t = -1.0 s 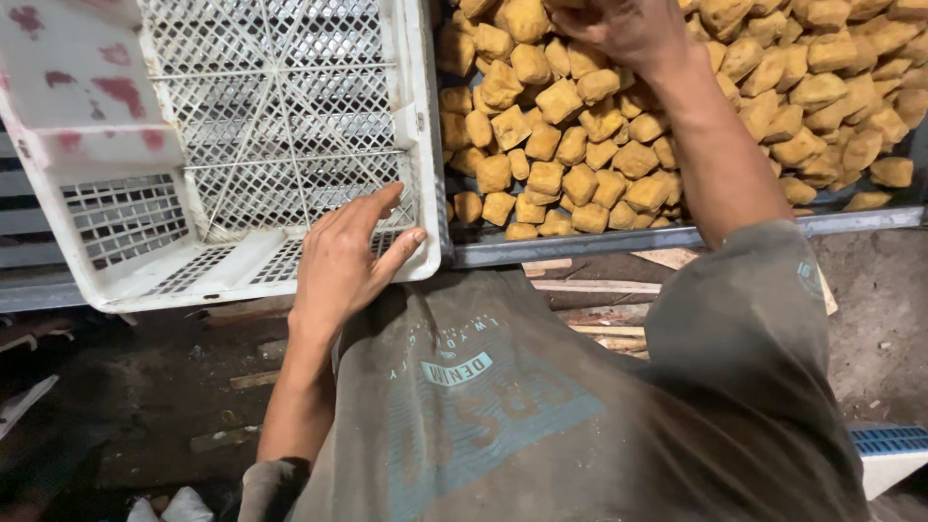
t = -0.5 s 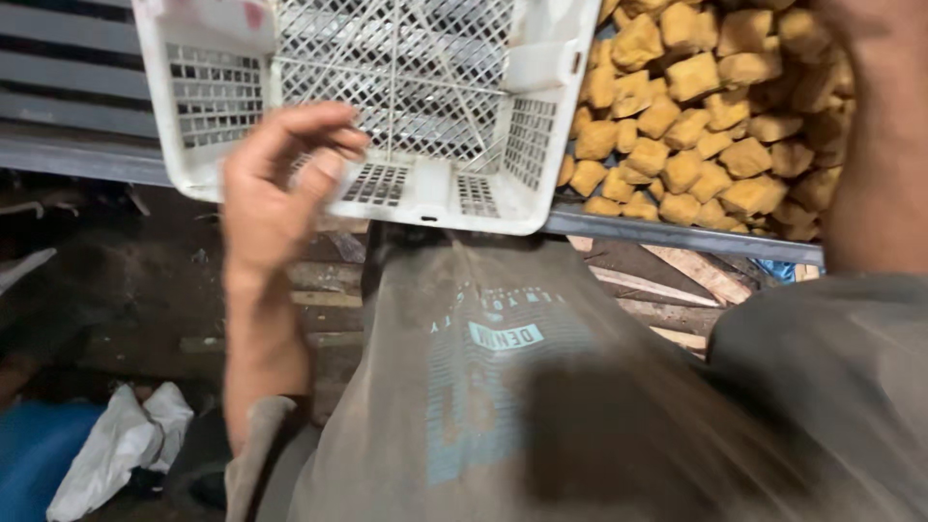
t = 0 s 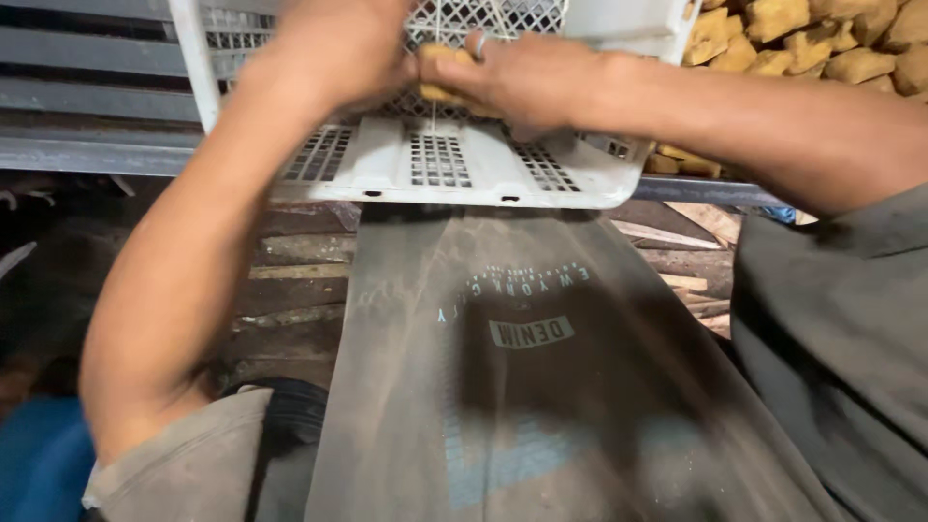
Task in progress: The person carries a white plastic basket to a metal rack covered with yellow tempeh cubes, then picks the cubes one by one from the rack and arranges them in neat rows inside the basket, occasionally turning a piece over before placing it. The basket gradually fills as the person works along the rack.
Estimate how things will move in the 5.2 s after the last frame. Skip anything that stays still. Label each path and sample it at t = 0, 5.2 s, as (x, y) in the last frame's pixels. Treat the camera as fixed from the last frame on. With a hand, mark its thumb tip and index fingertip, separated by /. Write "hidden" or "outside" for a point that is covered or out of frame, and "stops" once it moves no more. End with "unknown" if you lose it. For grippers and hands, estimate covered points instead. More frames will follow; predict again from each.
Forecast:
row of yellow tempeh cubes: (452, 78) (508, 116)
left hand: (425, 64)/(416, 10) (301, 17)/outside
right hand: (501, 117)/(425, 74) outside

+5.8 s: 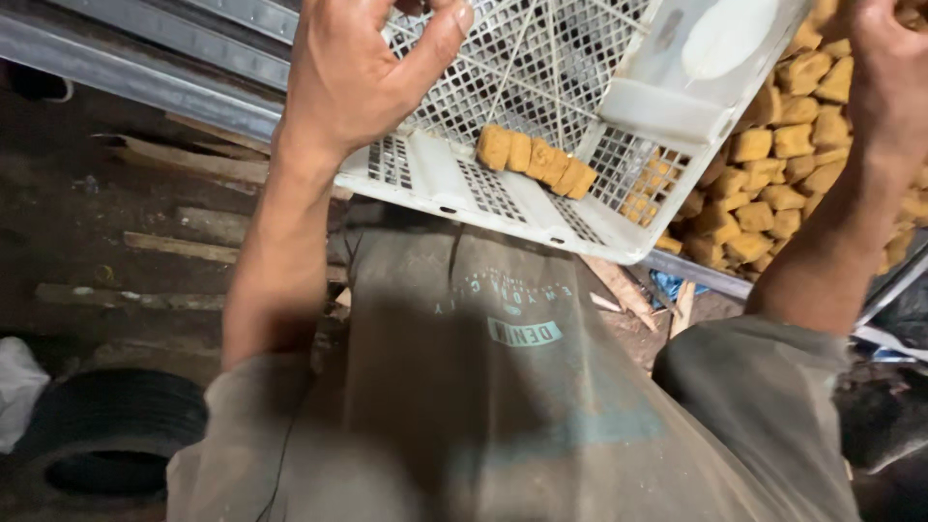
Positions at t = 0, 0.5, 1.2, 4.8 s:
row of yellow tempeh cubes: hidden (427, 85) hidden (460, 139)
left hand: (446, 16)/(438, 10) outside (450, 9)/outside outside
right hand: (836, 34)/(852, 19) (432, 128)/(396, 92) (393, 112)/(383, 77) (804, 93)/(885, 68)

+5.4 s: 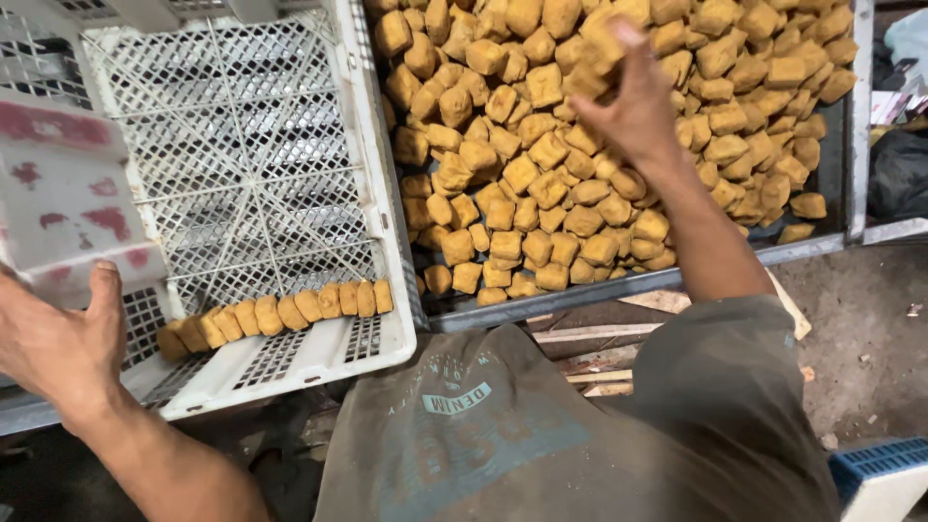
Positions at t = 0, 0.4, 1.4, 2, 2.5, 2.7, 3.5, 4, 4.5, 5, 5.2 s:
row of yellow tempeh cubes: (602, 51) outside (305, 257) (343, 268) (328, 274) stops
row of yellow tempeh cubes: hidden hidden hidden hidden hidden (589, 138) (549, 145) (498, 129) (570, 154) (561, 184) (547, 182)
left hand: (106, 292)/(24, 283) (117, 280)/outside (290, 258)/(274, 212) (309, 293)/(304, 259) (286, 305)/(274, 260) (287, 306)/(266, 259) (247, 260)/(218, 218) (243, 256)/(213, 213) stops
right hand: (580, 84)/(611, 27) (585, 22)/outside (376, 258)/(293, 246) (395, 272)/(380, 258) (494, 156)/(495, 159) (585, 153)/(600, 127) (560, 162)/(564, 149) (494, 146)/(509, 115) (553, 172)/(569, 142) (555, 196)/(576, 173) (544, 206)/(553, 179)

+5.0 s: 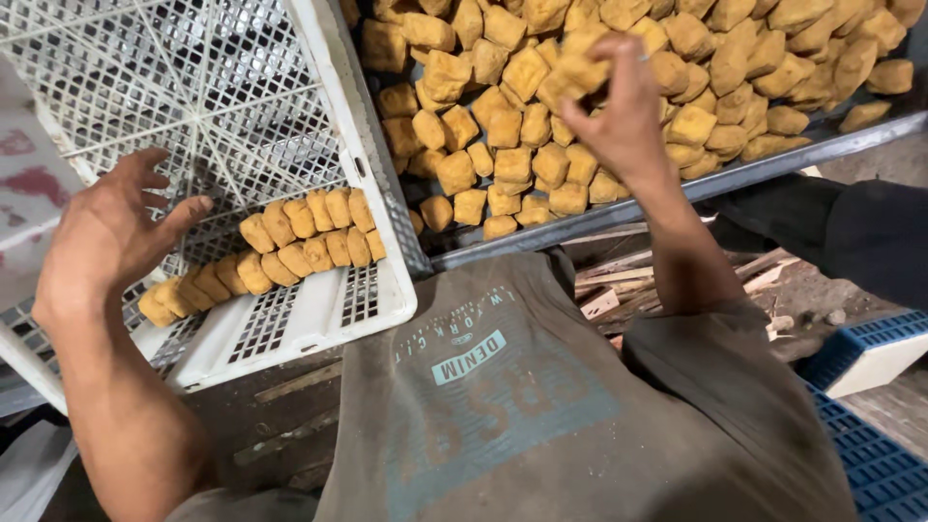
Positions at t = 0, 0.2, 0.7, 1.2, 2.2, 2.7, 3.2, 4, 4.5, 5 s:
row of yellow tempeh cubes: (576, 73) (558, 73) (526, 60) (521, 46) (441, 32) (187, 149) (144, 283) (157, 272) (209, 251) (190, 252)
left hand: (205, 204)/(153, 152) (208, 206)/(155, 150) (208, 202)/(160, 148) (200, 200)/(146, 144) (142, 170)/(94, 174) unknown
right hand: (568, 89)/(596, 57) (555, 103)/(566, 68) (511, 83)/(540, 31) (501, 82)/(536, 30) (477, 43)/(448, 18) (282, 157)/outside (194, 222)/(153, 207) (245, 228)/(231, 206) outside (571, 28)/(574, 17)

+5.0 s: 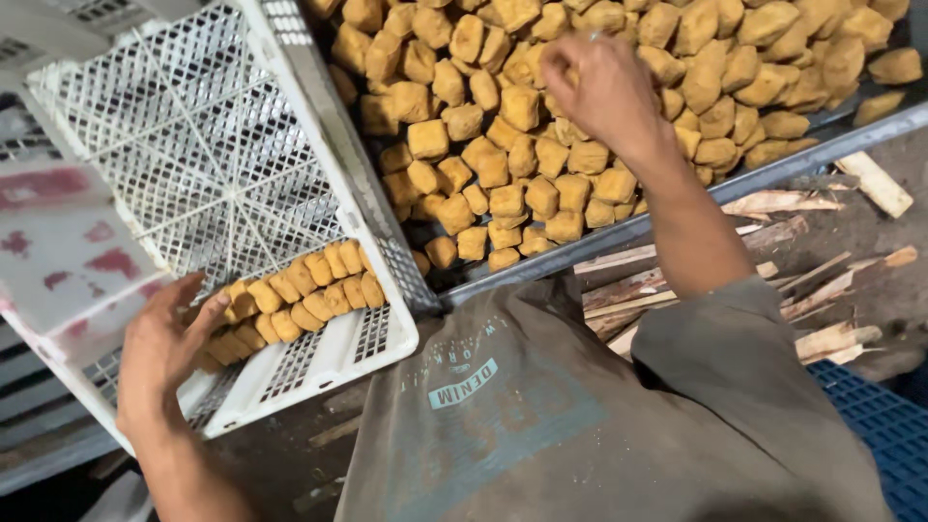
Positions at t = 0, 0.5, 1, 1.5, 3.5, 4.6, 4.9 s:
left hand: (225, 299)/(195, 275) (218, 294)/(191, 273) (227, 261)/(193, 235) (221, 233)/(175, 195) (191, 222)/(161, 193) (244, 197)/(218, 154) (244, 216)/(217, 172)
right hand: (553, 70)/(555, 60) (566, 5)/outside (488, 64)/(486, 28) unknown

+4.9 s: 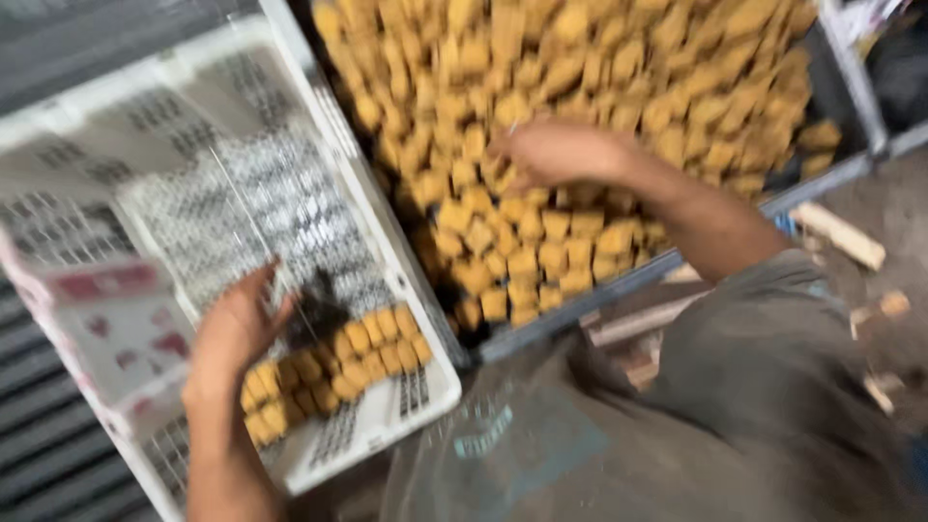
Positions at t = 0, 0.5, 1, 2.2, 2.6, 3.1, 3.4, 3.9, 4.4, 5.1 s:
row of yellow tempeh cubes: hidden (535, 236) (538, 201) (519, 203) (512, 201) (477, 219) (490, 200) (461, 204) (482, 184) (492, 158)
left hand: (294, 297)/(273, 261) (312, 308)/(292, 270) (315, 307)/(296, 269) (314, 308)/(289, 268) (317, 309)/(289, 268) (316, 308)/(291, 265) (314, 309)/(289, 267) (312, 309)/(287, 267) (311, 309)/(283, 266) (279, 295)/(249, 257)
right hand: (508, 193)/(485, 151) (535, 255)/(531, 228) (539, 217)/(547, 204) (521, 221)/(524, 197) (517, 217)/(513, 187) (476, 249)/(475, 213) (489, 228)/(497, 188) (463, 228)/(466, 194) (471, 209)/(482, 173) (488, 204)/(522, 114)

